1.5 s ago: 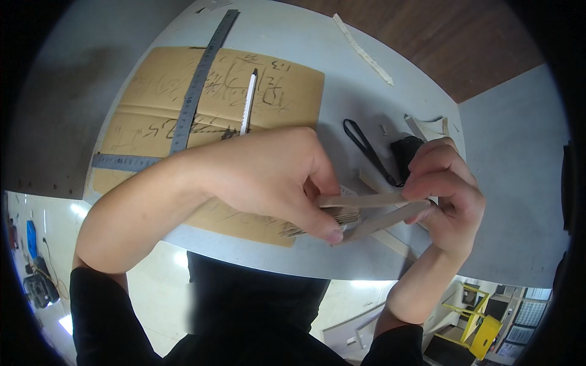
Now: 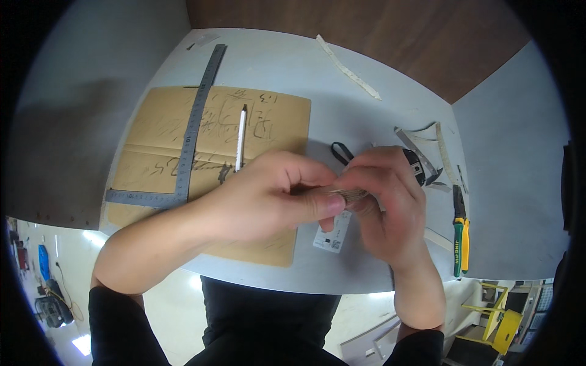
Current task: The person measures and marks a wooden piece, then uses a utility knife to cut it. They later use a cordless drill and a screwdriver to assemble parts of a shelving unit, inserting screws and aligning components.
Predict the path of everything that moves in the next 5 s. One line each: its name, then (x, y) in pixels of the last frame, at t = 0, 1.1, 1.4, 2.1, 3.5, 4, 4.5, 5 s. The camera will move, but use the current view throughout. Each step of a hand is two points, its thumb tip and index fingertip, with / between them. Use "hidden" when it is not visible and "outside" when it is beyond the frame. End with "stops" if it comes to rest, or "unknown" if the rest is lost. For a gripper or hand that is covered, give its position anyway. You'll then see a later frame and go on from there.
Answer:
folded bundle of beige edge-banding strips: (346, 195) (338, 173) (337, 180) (340, 191) (307, 148) (332, 165) (361, 268) (401, 347)
green and yellow pliers: (461, 229) (461, 229) (461, 229) (461, 229) (461, 229) (464, 217) (420, 314) (405, 321)
left hand: (336, 206)/(343, 201) (340, 194)/(330, 172) (330, 178)/(327, 196) (325, 201)/(313, 187) (301, 162)/(291, 157) (314, 185)/(318, 165) (334, 272)/(348, 250) (391, 361)/(401, 330)
right hand: (349, 191)/(349, 182) (365, 181)/(369, 161) (361, 187)/(362, 170) (344, 207)/(353, 170) (463, 222)/(476, 199) (466, 240)/(465, 247) (365, 348)/(387, 326) (395, 344)/(399, 323)

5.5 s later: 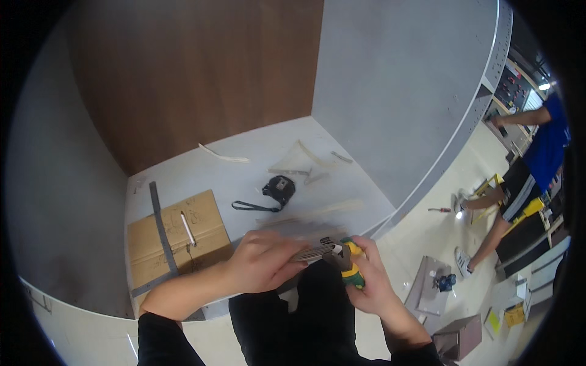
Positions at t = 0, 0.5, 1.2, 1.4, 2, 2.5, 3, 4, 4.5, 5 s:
folded bundle of beige edge-banding strips: (309, 253) (334, 298) (298, 349) outside hidden hidden hidden hidden hidden hidden
green and yellow pliers: (348, 261) (355, 288) outside outside hidden hidden hidden hidden hidden hidden
left hand: (303, 267)/(307, 247) (321, 310)/(322, 291) (297, 355)/(283, 365) outside unknown
right hand: (351, 282)/(344, 257) (338, 301)/(342, 267) outside outside unknown

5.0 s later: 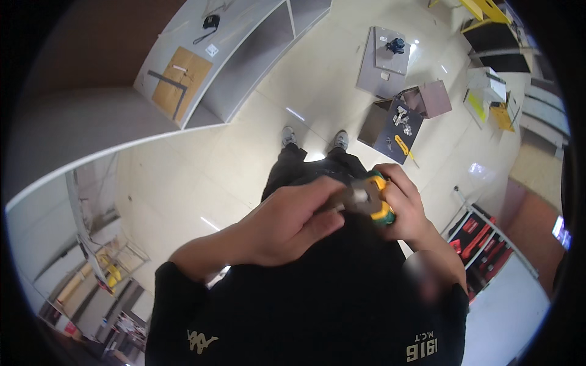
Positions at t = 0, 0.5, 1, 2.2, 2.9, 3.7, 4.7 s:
folded bundle of beige edge-banding strips: (341, 199) (316, 250) (292, 274) (249, 261) (255, 219) (248, 197) (241, 178)
green and yellow pliers: (375, 199) (364, 225) (350, 240) (339, 219) (347, 188) (318, 199) (307, 177)
left hand: (341, 217)/(339, 203) (298, 258)/(315, 247) (275, 279)/(293, 267) (246, 249)/(256, 229) (244, 224)/(262, 248) (244, 218)/(232, 201) (237, 198)/(233, 185)
right hand: (373, 207)/(379, 193) (363, 239)/(366, 221) (345, 246)/(349, 233) (361, 225)/(332, 217) (346, 206)/(338, 194) (307, 200)/(295, 186) (306, 180)/(291, 169)

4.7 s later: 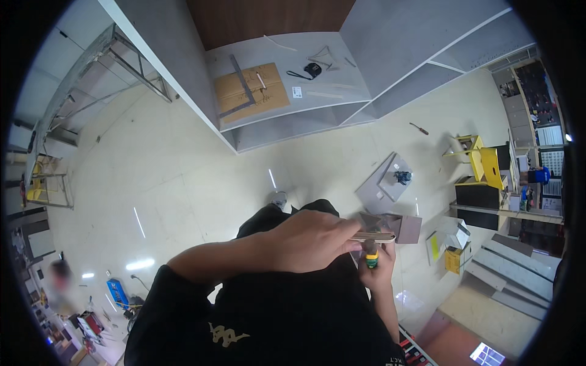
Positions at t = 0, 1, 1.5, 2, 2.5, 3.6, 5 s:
folded bundle of beige edge-banding strips: (368, 237) (289, 149) (293, 100) (307, 89) (312, 90) (297, 90) (296, 90)
green and yellow pliers: (371, 253) (353, 96) (351, 79) stops
left hand: (353, 249)/(350, 237) (287, 150)/(297, 160) (294, 99)/(299, 105) (308, 96)/(308, 98) (316, 99)/(315, 97) (296, 96)/(293, 91) (261, 58)/(274, 57)
right hand: (363, 255)/(364, 243) (351, 108)/(356, 102) (350, 87)/(355, 82) (305, 78)/(304, 83) (311, 77)/(309, 85) (299, 92)/(299, 89) (338, 151)/(338, 151)

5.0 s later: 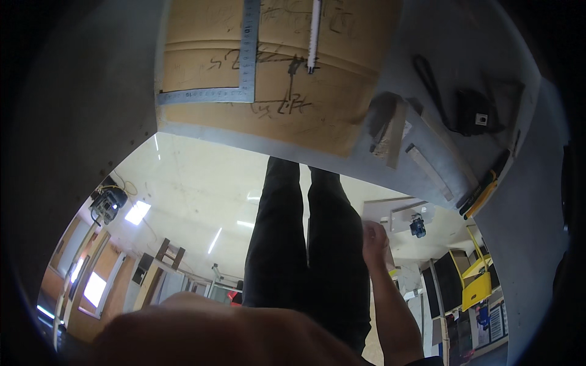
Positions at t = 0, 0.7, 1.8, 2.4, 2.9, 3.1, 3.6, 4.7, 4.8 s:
left hand: outside (248, 95)/(235, 73) (249, 90)/(236, 61) stops
right hand: (367, 227)/(368, 222) (413, 151)/(420, 143) (410, 145)/(425, 130) (412, 142)/(429, 130) stops

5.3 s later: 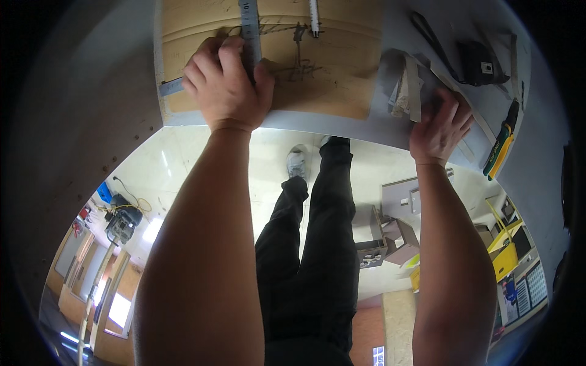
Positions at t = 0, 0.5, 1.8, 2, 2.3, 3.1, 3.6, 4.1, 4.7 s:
folded bundle of beige edge-banding strips: (409, 89) (409, 89) (409, 89) (409, 89) (409, 89) (409, 89) (403, 81) (391, 88) (378, 105)
left hand: (258, 68)/(241, 40) (254, 67)/(240, 38) (250, 64)/(234, 39) (245, 66)/(230, 38) (244, 64)/(224, 41) (248, 77)/(232, 47) (250, 80)/(237, 46) (256, 80)/(239, 46) (253, 80)/(235, 49)
right hand: (429, 103)/(440, 89) (430, 105)/(438, 91) (426, 105)/(435, 89) (422, 106)/(433, 89) (415, 105)/(427, 89) (402, 96)/(431, 86) (397, 78)/(413, 79) (384, 81)/(402, 75) (444, 152)/(453, 139)

